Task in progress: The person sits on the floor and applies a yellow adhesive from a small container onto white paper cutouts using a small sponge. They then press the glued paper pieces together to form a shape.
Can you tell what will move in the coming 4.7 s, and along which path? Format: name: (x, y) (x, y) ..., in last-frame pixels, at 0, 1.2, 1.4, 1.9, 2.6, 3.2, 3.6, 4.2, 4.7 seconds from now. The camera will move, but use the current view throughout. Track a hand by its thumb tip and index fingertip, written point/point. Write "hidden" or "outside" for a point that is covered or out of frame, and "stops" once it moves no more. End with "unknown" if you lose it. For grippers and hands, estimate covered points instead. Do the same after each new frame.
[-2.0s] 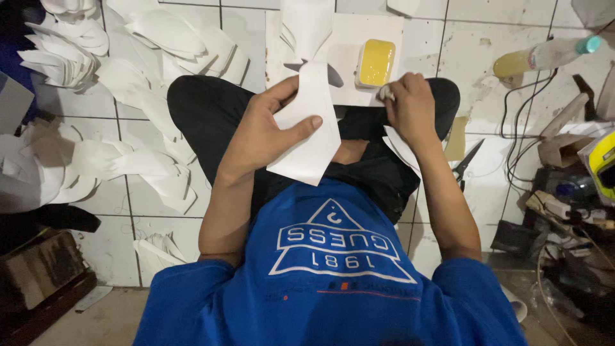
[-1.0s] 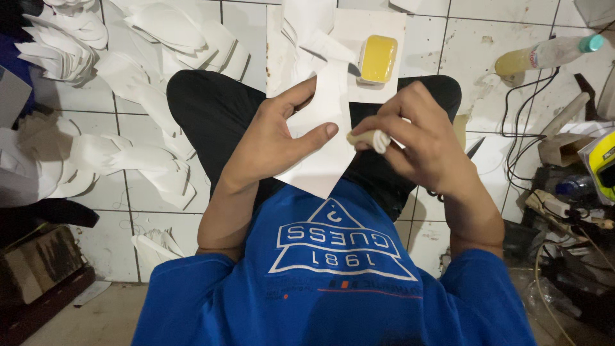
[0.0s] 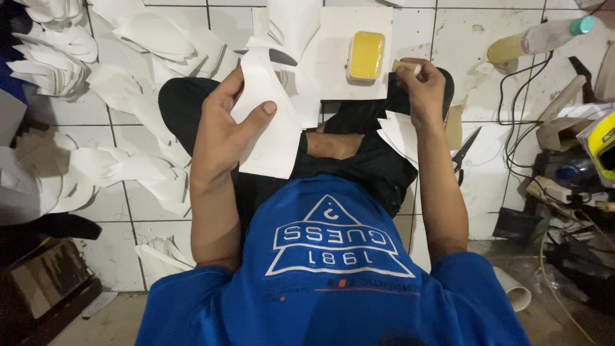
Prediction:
small beige sponge: (406, 67) (390, 71) (387, 76) stops
long white hourglass-shaped cutout: (269, 96) (278, 99) (277, 98) (265, 102) (253, 104) (301, 116) (312, 143) (318, 132) (323, 130)
white crescent-shaped cutout: (400, 135) (400, 135) (400, 135) (407, 134) (399, 134) (397, 152) (385, 133) (368, 135) (364, 142)
left hand: (275, 102)/(268, 62) (284, 106)/(278, 71) (280, 107)/(272, 72) (260, 99)/(258, 80) (242, 84)/(253, 90) (293, 116)/(288, 99) (305, 151)/(308, 124) (315, 156)/(322, 127) (315, 160)/(324, 127)
right hand: (400, 70)/(402, 63) (383, 80)/(389, 58) (405, 76)/(417, 61) (403, 144)/(430, 134) (401, 147)/(413, 130) (417, 114)/(415, 105) (387, 133)/(394, 119) (365, 147)/(385, 138) (359, 144)/(381, 142)

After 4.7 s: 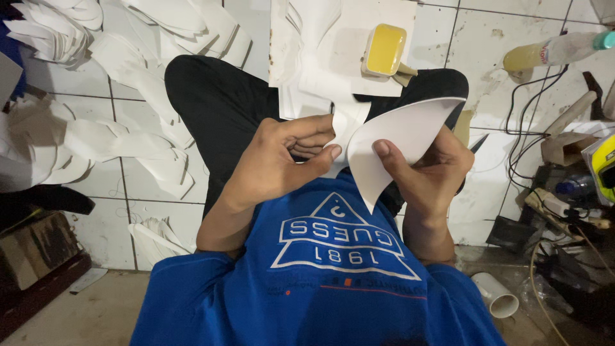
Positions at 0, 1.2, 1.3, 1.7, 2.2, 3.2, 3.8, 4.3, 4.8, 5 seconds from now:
long white hourglass-shaped cutout: (346, 123) (348, 114) (348, 114) (353, 101) (357, 104) (357, 100) (346, 109) (348, 101) (331, 117) (338, 90)
white crescent-shaped cutout: (394, 139) (390, 140) (387, 143) (367, 156) (357, 163) (364, 152) (361, 154) (361, 146) (367, 122) (374, 111)
left hand: (335, 153)/(347, 120) (345, 159)/(349, 126) (344, 156)/(347, 127) (334, 158)/(339, 128) (337, 158)/(334, 137) (355, 139)/(348, 119) (357, 142)/(344, 129) (352, 135)/(341, 118) (343, 93)/(307, 119) (348, 103)/(318, 122)
right hand: (380, 141)/(402, 140) (374, 144)/(395, 138) (371, 147)/(393, 142) (366, 155)/(380, 152) (368, 158)/(373, 155) (383, 131)/(386, 139) (385, 136)/(388, 140) (385, 108)/(395, 116) (352, 112)/(349, 102) (355, 105)/(354, 96)

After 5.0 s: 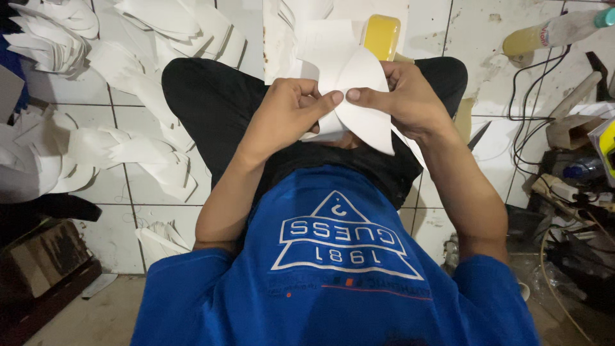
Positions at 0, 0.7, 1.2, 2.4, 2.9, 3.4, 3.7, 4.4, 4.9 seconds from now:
long white hourglass-shaped cutout: (330, 82) (336, 106) (336, 105) (329, 92) (370, 77) (377, 72) (388, 76) (365, 81) (361, 59)
white crescent-shaped cutout: (367, 101) (371, 90) (368, 71) (359, 71) (385, 102) (387, 112) (389, 123) (364, 121) (365, 99)
left hand: (341, 94)/(311, 116) (340, 80)/(325, 106) (352, 90)/(336, 76) (330, 82)/(322, 83) (345, 125)/(339, 115) (350, 130)/(338, 118) (350, 131)/(339, 112) (341, 120)/(328, 113) (348, 114)/(334, 109)
right hand: (348, 96)/(347, 87) (354, 111)/(359, 81) (354, 84)/(373, 70) (351, 119)/(357, 107) (361, 107)/(365, 90) (357, 119)/(367, 97) (356, 117)/(369, 106) (388, 85)/(397, 90) (352, 80)/(366, 60)

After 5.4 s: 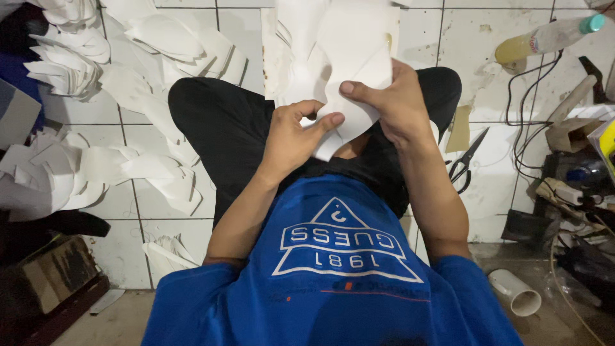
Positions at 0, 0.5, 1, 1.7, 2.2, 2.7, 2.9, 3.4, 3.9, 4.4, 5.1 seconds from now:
small beige sponge: (396, 72) (396, 72) (396, 72) (396, 72) (396, 72) (400, 69) (422, 65) (389, 97) (375, 98) (370, 106) (369, 103)
long white hourglass-shaped cutout: (348, 72) (331, 95) (324, 98) (376, 69) hidden hidden hidden hidden hidden hidden hidden
white crescent-shaped cutout: (361, 101) (349, 93) (345, 88) (394, 69) hidden hidden hidden hidden hidden hidden hidden
left hand: (341, 116)/(316, 132) (339, 113)/(335, 112) (339, 98)/(332, 99) (317, 76)/(323, 68) (291, 101)/(288, 93) (312, 101)/(312, 102) (338, 105)/(337, 101) (389, 103)/(383, 99) (381, 104)/(375, 101) (372, 102)/(368, 100) (370, 98)/(366, 101)
right hand: (342, 89)/(351, 70) (343, 92)/(344, 71) (333, 115)/(340, 90) (397, 58)/(408, 26) unknown

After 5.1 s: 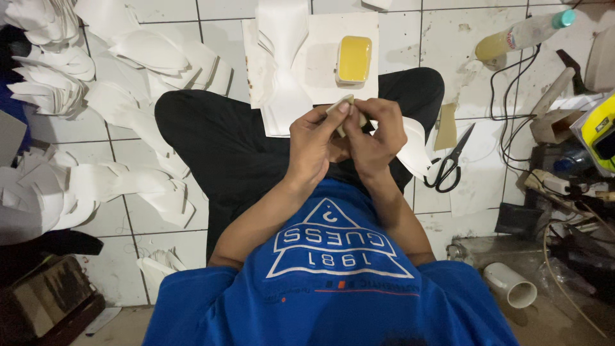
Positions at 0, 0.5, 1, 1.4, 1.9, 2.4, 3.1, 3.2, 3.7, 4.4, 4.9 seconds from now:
small beige sponge: (347, 111) (334, 99) (339, 109) (341, 106) (333, 104) (335, 101) (351, 110) (352, 110) (355, 105) (384, 83) (361, 52)
left hand: (352, 104)/(348, 107) (339, 97)/(341, 94) (343, 101)/(340, 96) (340, 106)/(341, 99) (334, 105)/(335, 94) (337, 102)/(337, 95) (346, 112)/(347, 103) (349, 111)/(350, 103) (348, 106)/(352, 96) (331, 96)/(331, 88) (287, 53)/(271, 49)
right hand: (351, 103)/(357, 101) (340, 115)/(337, 97) (346, 104)/(350, 98) (341, 102)/(346, 99) (343, 105)/(348, 100) (340, 104)/(345, 97) (344, 112)/(351, 108) (347, 111)/(354, 110) (346, 108)/(356, 97) (374, 82)/(378, 76) (362, 55)/(359, 49)

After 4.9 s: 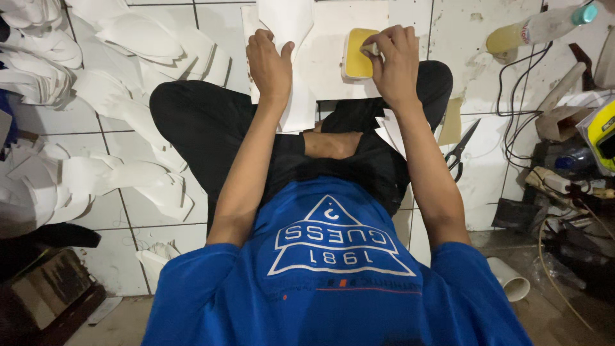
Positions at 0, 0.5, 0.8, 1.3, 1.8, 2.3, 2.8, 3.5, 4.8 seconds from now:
small beige sponge: (372, 48) (369, 47) (378, 46) (374, 83) (427, 77) (398, 146) (395, 143) (376, 165) (343, 202)
long white hourglass-shaped cutout: (289, 56) (287, 55) (267, 56) (261, 79) (287, 104) (319, 142) (322, 147) (319, 142) (307, 99)
left hand: (289, 43)/(273, 38) (282, 39)/(274, 43) (264, 51)/(252, 44) (261, 82)/(259, 72) (300, 111)/(286, 97) (329, 152)/(320, 142) (332, 157)/(323, 151) (328, 143)/(325, 139) (314, 133)/(303, 111)
right hand: (372, 49)/(369, 43) (370, 50)/(372, 45) (377, 44)/(375, 41) (365, 85)/(370, 80) (406, 77)/(416, 71) (370, 145)/(380, 135) (368, 142)/(377, 131) (356, 163)/(355, 154) (332, 213)/(331, 208)

